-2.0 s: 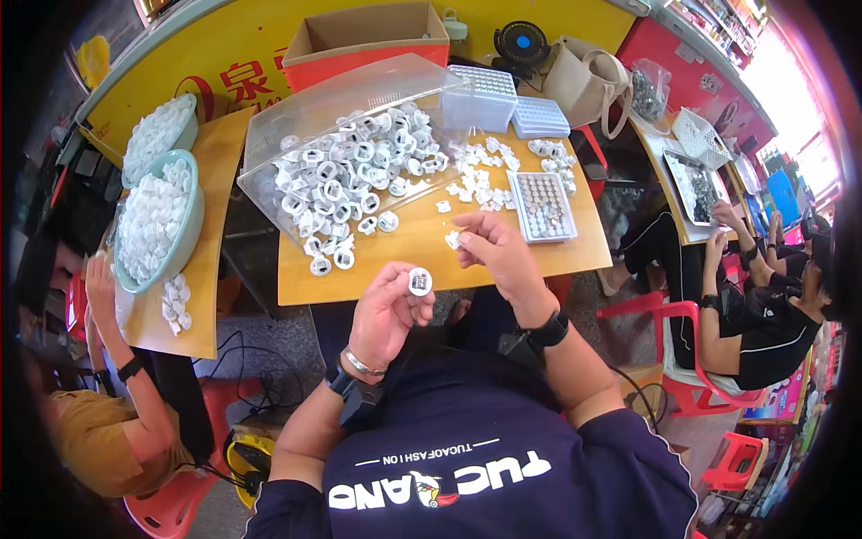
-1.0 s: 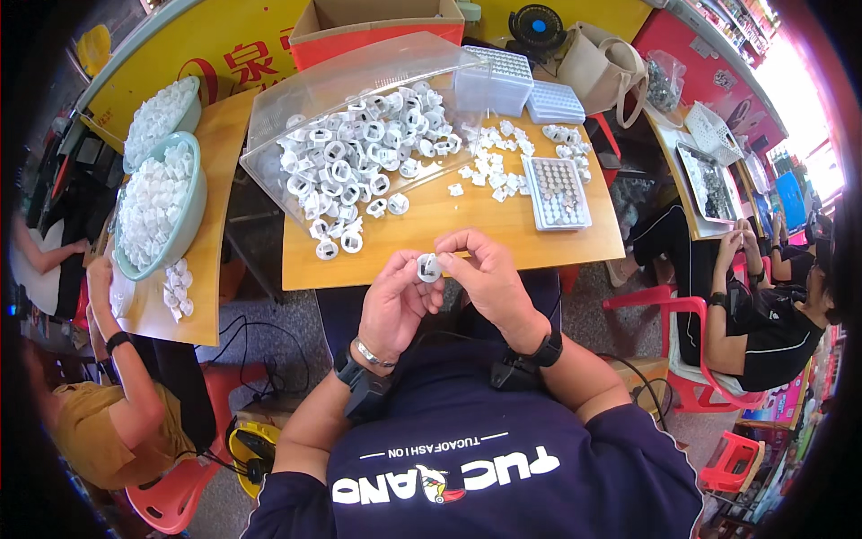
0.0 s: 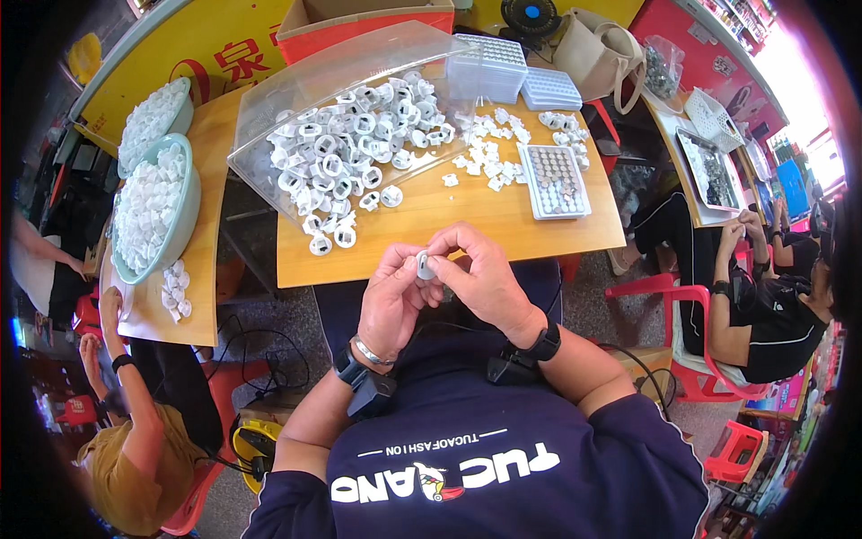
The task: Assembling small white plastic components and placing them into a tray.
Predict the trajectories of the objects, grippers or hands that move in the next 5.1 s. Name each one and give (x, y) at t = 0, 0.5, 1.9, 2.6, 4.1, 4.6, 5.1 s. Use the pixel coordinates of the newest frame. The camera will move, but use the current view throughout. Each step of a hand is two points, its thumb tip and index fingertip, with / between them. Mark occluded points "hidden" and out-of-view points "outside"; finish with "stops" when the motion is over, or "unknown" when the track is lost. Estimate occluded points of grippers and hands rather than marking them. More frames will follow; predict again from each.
round white plastic housing: (426, 265) (428, 259) (435, 262) (432, 263) outside hidden hidden
left hand: (407, 257)/(423, 258) (427, 264)/(436, 251) (434, 276)/(442, 246) (426, 281)/(435, 247) (390, 243)/(402, 221) (360, 245)/(370, 228) (366, 255)/(375, 233)
right hand: (435, 260)/(437, 254) (439, 260)/(444, 251) (445, 252)/(445, 252) (439, 266)/(439, 255) outside (437, 176)/(434, 166) (413, 187)/(409, 190)

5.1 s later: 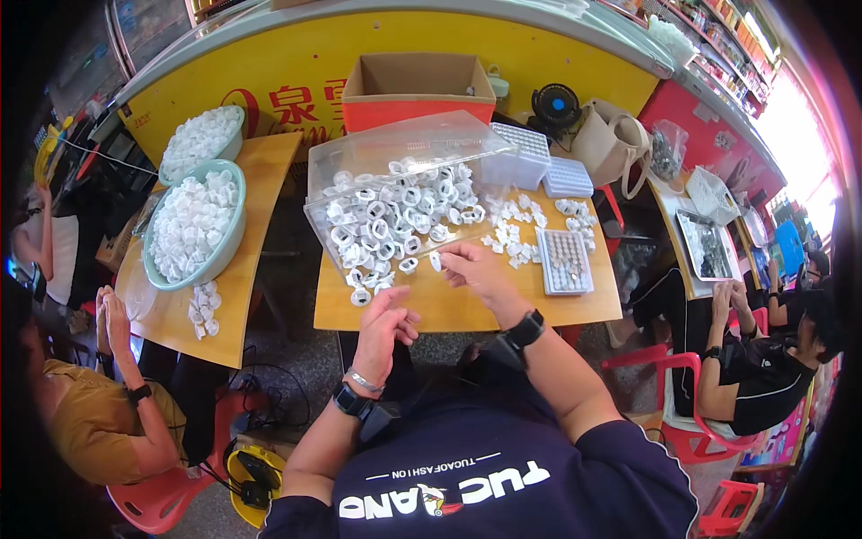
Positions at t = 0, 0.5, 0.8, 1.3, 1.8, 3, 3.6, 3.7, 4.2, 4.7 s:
round white plastic housing with cover: (436, 260) (450, 302) (448, 305) (494, 63) hidden hidden hidden hidden hidden hidden
round white plastic housing: (408, 264) (408, 264) (408, 264) (408, 264) (408, 264) (455, 310) (442, 309) (442, 307) (445, 310) (449, 313)
left hand: (400, 310)/(408, 291) (446, 308)/(452, 286) (444, 314)/(450, 291) (412, 308)/(419, 294) (408, 312)/(417, 300) (439, 303)/(455, 301) (426, 305)/(445, 302) (422, 303)/(440, 299) unknown
right hand: (443, 256)/(439, 258) (461, 288)/(452, 300) (449, 308)/(450, 311) (508, 66)/(504, 65) (430, 256)/(431, 250) (464, 301)/(459, 300) (520, 281)/(520, 278) (577, 271)/(578, 270) stops

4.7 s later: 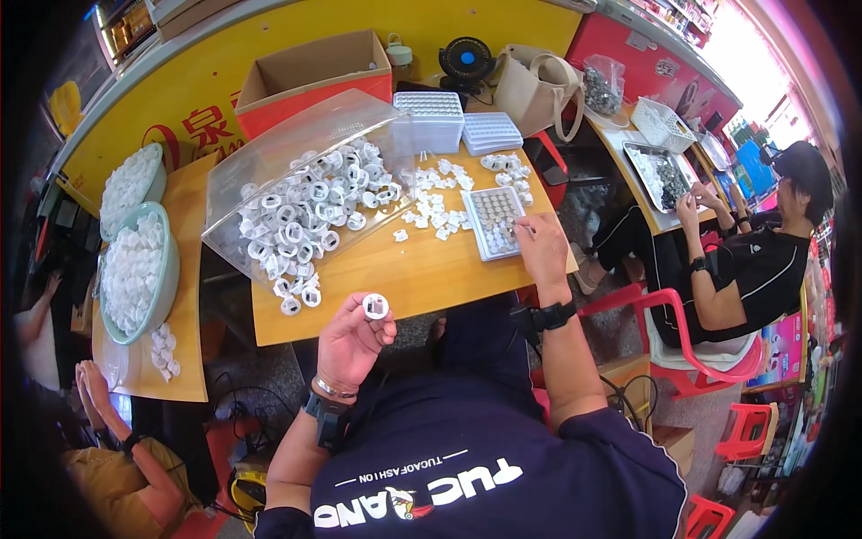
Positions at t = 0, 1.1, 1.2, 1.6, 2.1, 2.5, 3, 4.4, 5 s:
round white plastic housing: (376, 306) (387, 314) (389, 317) (392, 318) (397, 313) (394, 312) stops
left hand: (356, 306)/(373, 299) (378, 312)/(390, 306) (381, 314)/(391, 307) (388, 317)/(397, 310) (385, 313)/(396, 308) (378, 312)/(389, 309) (375, 310)/(389, 306) (385, 313)/(396, 306) (385, 318)/(397, 309)
right hand: (520, 228)/(522, 226) (406, 313)/(405, 306) (407, 313)/(406, 307) (406, 315)/(407, 311) (444, 280)/(448, 277) (518, 242)/(522, 238) (503, 242)/(506, 241) (402, 315)/(406, 311) (400, 314)/(406, 307)

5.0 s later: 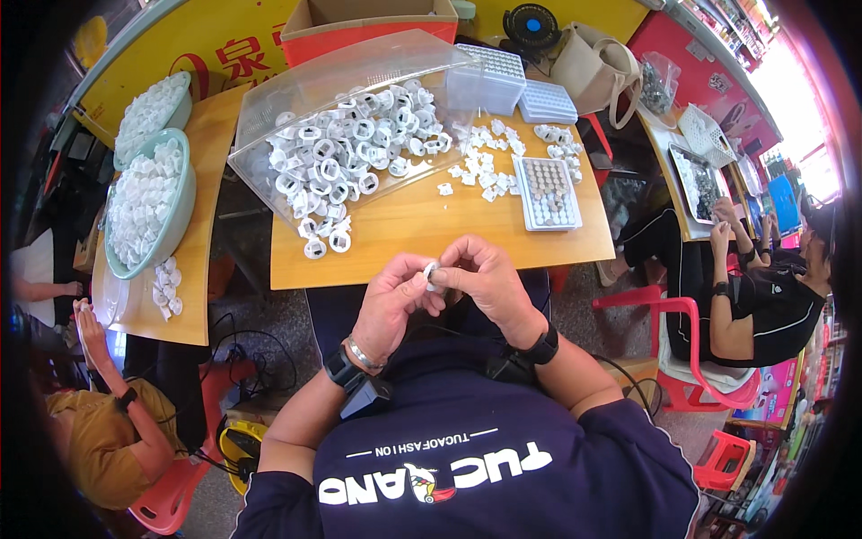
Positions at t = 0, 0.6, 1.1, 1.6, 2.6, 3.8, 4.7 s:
round white plastic housing: (431, 276) (420, 277) (394, 266) (398, 265) (413, 269) (418, 260) (415, 262)
small white plastic cover: (444, 189) (444, 189) (443, 188) (438, 220) (415, 271) hidden hidden
left hand: (421, 275)/(434, 267) (413, 275)/(420, 272) (378, 264)/(391, 262) (380, 262)/(393, 259) (395, 263)/(409, 260) (417, 268)/(426, 250) (414, 272)/(421, 248)
right hand: (438, 273)/(444, 267) (426, 273)/(428, 264) (447, 193)/(455, 186) (449, 207)/(445, 214) (425, 267)/(430, 260) (428, 263)/(434, 258) (425, 260)/(424, 259)

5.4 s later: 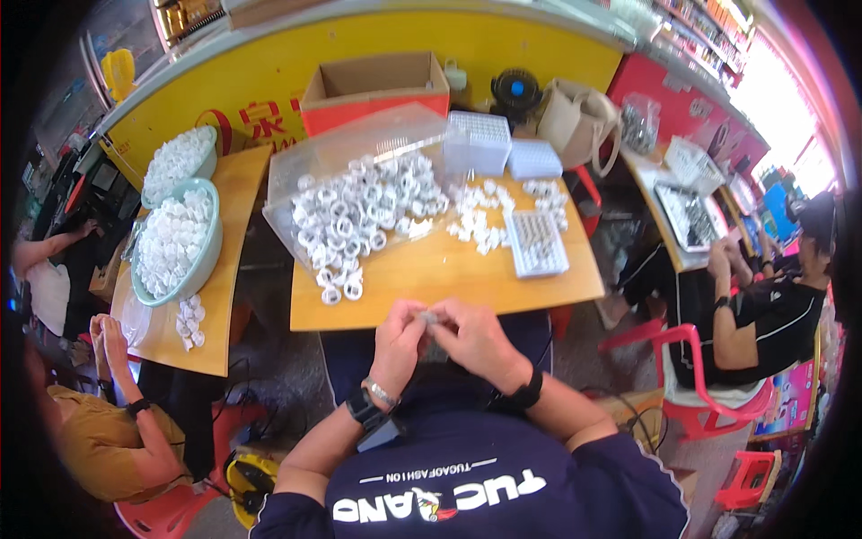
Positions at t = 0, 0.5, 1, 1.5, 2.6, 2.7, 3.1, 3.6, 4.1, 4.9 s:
round white plastic housing: (427, 318) (433, 328) (445, 65) hidden hidden hidden hidden hidden hidden hidden
round white plastic housing: (404, 226) (404, 226) (404, 226) (404, 226) (404, 226) (404, 226) (400, 226) (428, 250) (429, 298) (430, 325)
left hand: (422, 317)/(427, 311) (428, 333)/(433, 316) (391, 305)/(397, 287) (401, 306)/(410, 295) (415, 339)/(425, 327) (415, 341)/(424, 330) (394, 329)/(404, 319) (401, 299)/(407, 271) (421, 314)/(431, 290) (408, 319)/(428, 317)
right hand: (432, 326)/(432, 318) (437, 332)/(442, 325) (466, 57)/(465, 51) (510, 209)/(508, 202) (475, 238)/(471, 238) (462, 238)/(460, 238) (405, 234)/(406, 222) (441, 239)/(430, 243) (437, 286)/(432, 298) (429, 311)/(435, 310)

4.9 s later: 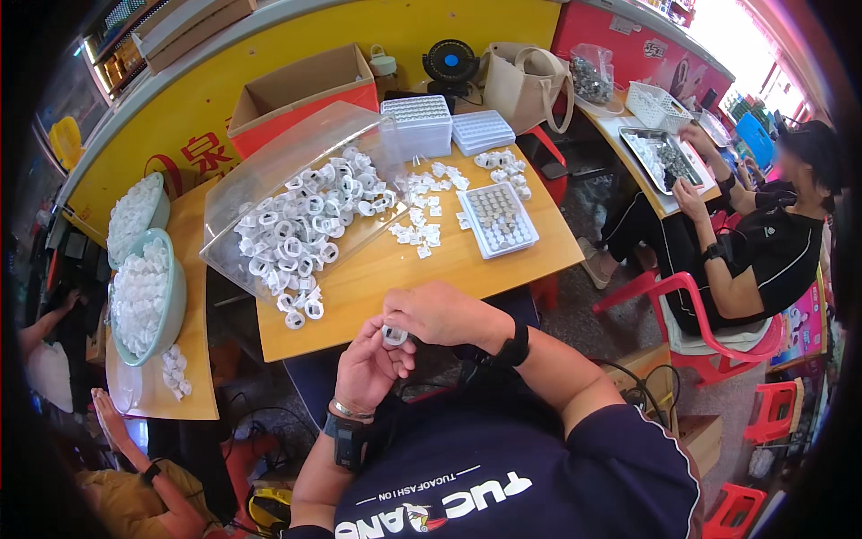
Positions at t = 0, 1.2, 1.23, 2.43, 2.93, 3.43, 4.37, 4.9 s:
round white plastic housing: (395, 331) (379, 334) (379, 334) (385, 342) (385, 339) (376, 335) (380, 339) (387, 339)
left hand: (373, 328)/(395, 321) (362, 335)/(380, 326) (362, 336)/(381, 326) (378, 341)/(392, 335) (368, 338)/(384, 332) (361, 336)/(378, 328) (376, 341)/(388, 330) (381, 341)/(396, 332)
right hand: (392, 317)/(399, 314) (500, 241)/(501, 241) (491, 247)/(491, 246) (395, 335)/(407, 331) (508, 230)/(511, 227) (491, 242)/(491, 240) (396, 337)/(397, 334) (399, 334)/(404, 328)

